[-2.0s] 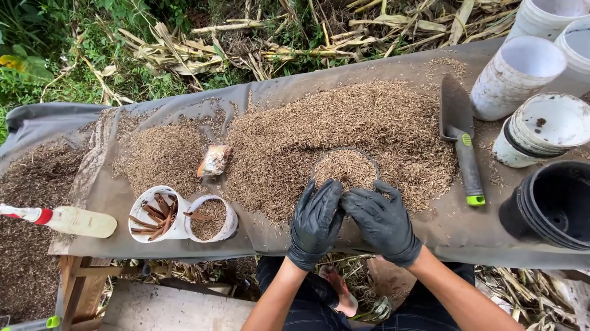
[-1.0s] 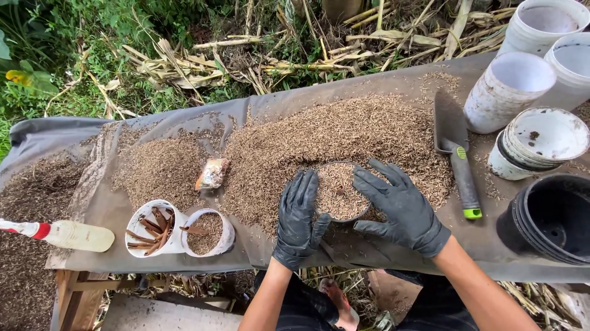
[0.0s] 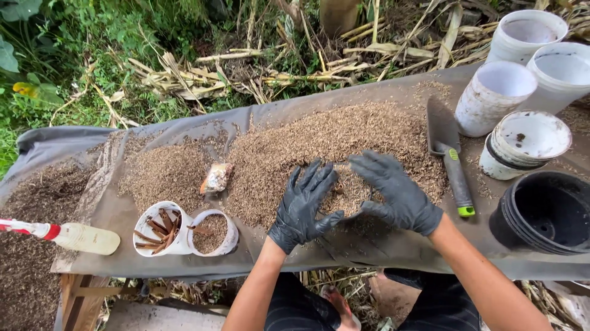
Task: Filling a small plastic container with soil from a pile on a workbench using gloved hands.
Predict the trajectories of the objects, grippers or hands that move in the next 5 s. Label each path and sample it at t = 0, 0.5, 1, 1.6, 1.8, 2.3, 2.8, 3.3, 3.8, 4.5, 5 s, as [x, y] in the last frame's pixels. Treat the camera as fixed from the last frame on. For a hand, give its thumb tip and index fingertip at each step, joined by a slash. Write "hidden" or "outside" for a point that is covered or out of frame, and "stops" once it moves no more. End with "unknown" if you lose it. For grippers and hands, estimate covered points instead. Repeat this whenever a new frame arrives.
left hand: [346, 214]/[338, 169] [345, 213]/[339, 168] [344, 209]/[337, 169] [346, 219]/[331, 165] [347, 221]/[333, 163] [350, 221]/[339, 165] [358, 230]/[320, 173] [350, 223]/[334, 178] [336, 210]/[325, 177] [336, 224]/[327, 189] [340, 216]/[326, 181]
right hand: [357, 207]/[347, 165] [355, 208]/[345, 169] [349, 201]/[335, 170] [353, 203]/[346, 165] [349, 201]/[343, 166] [349, 202]/[343, 168] [351, 198]/[333, 171] [353, 206]/[341, 180] stops

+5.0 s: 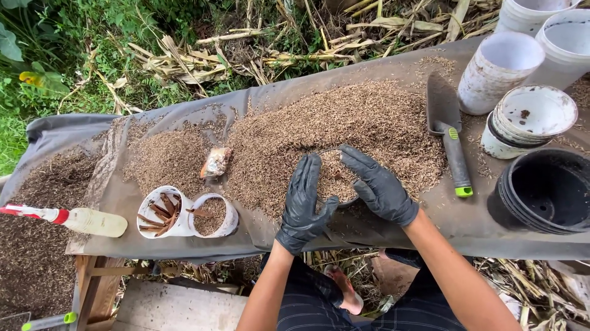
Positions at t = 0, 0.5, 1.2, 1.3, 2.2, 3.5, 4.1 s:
left hand: [336, 196]/[321, 161] [348, 200]/[332, 155] [341, 192]/[328, 156] [341, 198]/[330, 155] [334, 179]/[325, 151] [340, 207]/[331, 176] [335, 203]/[335, 188]
right hand: [354, 181]/[337, 158] [352, 182]/[338, 158] [351, 181]/[344, 153] [350, 182]/[343, 153] [346, 187]/[337, 158] [343, 206]/[339, 173] [343, 203]/[335, 188]

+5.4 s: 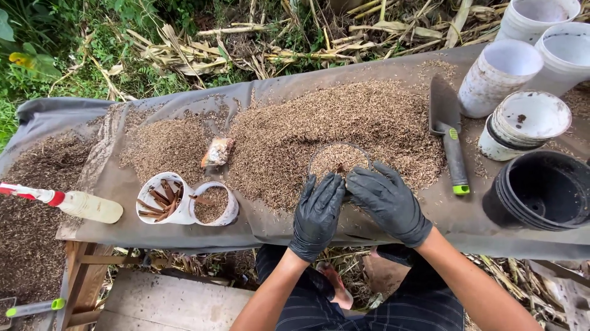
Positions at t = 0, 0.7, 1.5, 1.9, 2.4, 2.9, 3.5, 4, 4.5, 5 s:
left hand: [341, 196]/[349, 183] [343, 198]/[336, 167] [345, 203]/[333, 149] [345, 208]/[340, 157] [343, 186]/[339, 146] [344, 209]/[337, 163] [343, 199]/[339, 173] [340, 194]/[342, 177] [336, 196]/[337, 178] [340, 197]/[343, 183]
right hand: [349, 196]/[346, 187] [348, 198]/[339, 159] [349, 192]/[337, 159] [348, 198]/[337, 159] [348, 193]/[338, 150] [353, 204]/[347, 166] [348, 201]/[345, 180] [345, 195]/[338, 184] [349, 201]/[350, 186] [354, 181]/[357, 172]

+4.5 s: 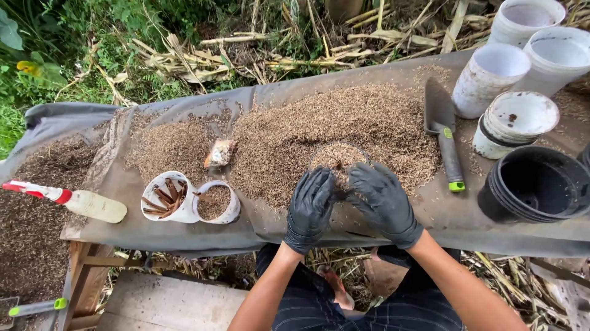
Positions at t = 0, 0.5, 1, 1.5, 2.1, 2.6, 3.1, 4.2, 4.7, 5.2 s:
left hand: [335, 191]/[336, 174] [339, 192]/[341, 178] [344, 195]/[349, 186] [340, 191]/[343, 180] [343, 190]/[346, 179] [344, 191]/[340, 170] [349, 192]/[344, 170] [343, 190]/[334, 151] [348, 193]/[340, 147] [347, 194]/[338, 143]
right hand: [348, 197]/[348, 181] [352, 178]/[355, 169] [350, 192]/[347, 184] [349, 190]/[348, 174] [347, 191]/[346, 180] [347, 192]/[347, 173] [343, 194]/[343, 172] [338, 183]/[334, 155] [341, 186]/[334, 154] [344, 191]/[339, 151]

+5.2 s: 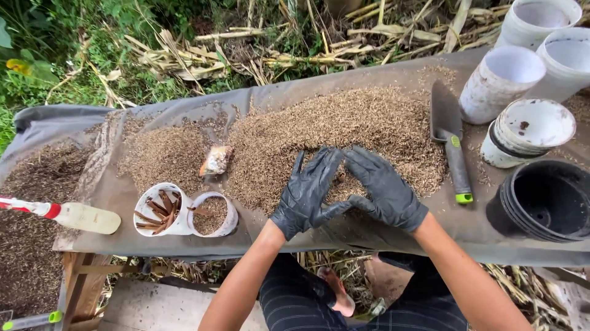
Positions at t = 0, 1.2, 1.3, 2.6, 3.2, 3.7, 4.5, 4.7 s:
left hand: [352, 209]/[342, 153] [354, 206]/[322, 156] [356, 218]/[323, 155] [356, 198]/[344, 152] [351, 202]/[340, 144] [346, 201]/[341, 149] [340, 206]/[338, 162] [345, 202]/[321, 147]
right hand: [348, 203]/[342, 161] [342, 152]/[339, 150] [350, 151]/[348, 149] [369, 162]/[363, 145] [365, 169]/[345, 144] [362, 178]/[341, 152] [376, 158]/[374, 153] [336, 155]/[330, 154]

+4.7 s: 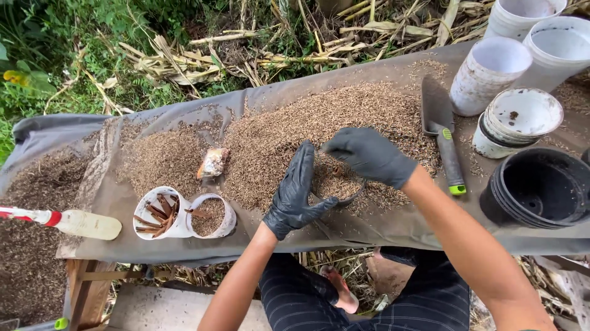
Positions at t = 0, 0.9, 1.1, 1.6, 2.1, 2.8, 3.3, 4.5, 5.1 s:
left hand: [339, 199]/[313, 146] [341, 200]/[328, 158] [345, 196]/[334, 155] [343, 187]/[326, 149] [351, 210]/[336, 159] [344, 184]/[332, 155] [351, 206]/[324, 151] [346, 212]/[335, 155] [343, 216]/[337, 159]
right hand: [329, 154]/[323, 152] [361, 136]/[355, 129] [339, 176]/[328, 145] [344, 190]/[330, 158] [340, 206]/[338, 161] [340, 211]/[328, 149] [344, 217]/[340, 146] [342, 190]/[331, 158] [338, 206]/[341, 173]

